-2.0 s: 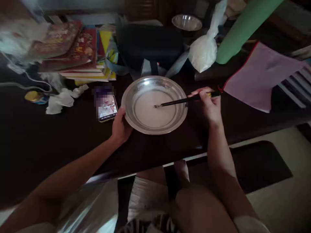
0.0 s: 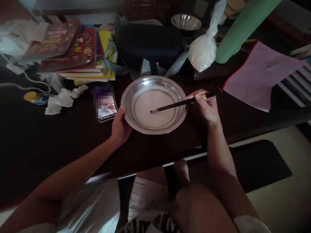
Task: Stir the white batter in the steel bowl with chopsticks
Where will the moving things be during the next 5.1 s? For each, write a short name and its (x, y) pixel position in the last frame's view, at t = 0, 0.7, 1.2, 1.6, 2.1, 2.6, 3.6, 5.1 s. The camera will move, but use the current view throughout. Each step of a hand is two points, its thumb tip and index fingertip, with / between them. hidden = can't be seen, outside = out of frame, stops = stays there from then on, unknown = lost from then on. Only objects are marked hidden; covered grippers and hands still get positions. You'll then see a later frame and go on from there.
pair of black chopsticks: (183, 103) (181, 103) (189, 100) (189, 102) (182, 104) (188, 99) (184, 102) (181, 100)
right hand: (196, 94)/(190, 99) (196, 95)/(189, 100) (201, 90)/(193, 98) (202, 90)/(193, 98) (195, 95)/(189, 101) (201, 91)/(194, 97) (198, 93)/(192, 99) (194, 95)/(190, 96)

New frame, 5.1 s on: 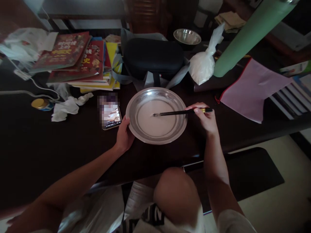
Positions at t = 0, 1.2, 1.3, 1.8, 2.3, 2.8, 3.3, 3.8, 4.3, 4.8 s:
pair of black chopsticks: (183, 113) (184, 112) (187, 114) (183, 116) (179, 113) (188, 113) (187, 118) (182, 117) (189, 114) (184, 116)
right hand: (194, 109)/(191, 109) (195, 107)/(191, 109) (198, 106)/(193, 109) (196, 107)/(190, 109) (191, 108)/(186, 109) (201, 107)/(194, 109) (201, 108)/(194, 111) (195, 110)/(190, 110) (203, 106)/(196, 109) (197, 108)/(191, 110)

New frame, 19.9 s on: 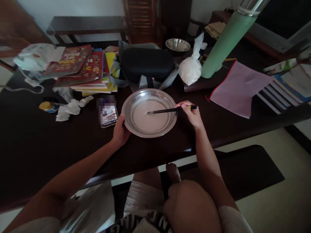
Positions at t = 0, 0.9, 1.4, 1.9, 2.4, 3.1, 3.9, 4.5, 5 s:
pair of black chopsticks: (173, 110) (175, 112) (176, 108) (174, 113) (177, 109) (177, 109) (179, 112) (179, 109) (175, 115)
right hand: (182, 104)/(178, 107) (184, 103)/(179, 107) (185, 103)/(180, 106) (184, 104)/(178, 108) (186, 102)/(180, 106) (186, 102)/(181, 106) (188, 101)/(182, 106) (188, 101)/(182, 105) (185, 104)/(178, 108)

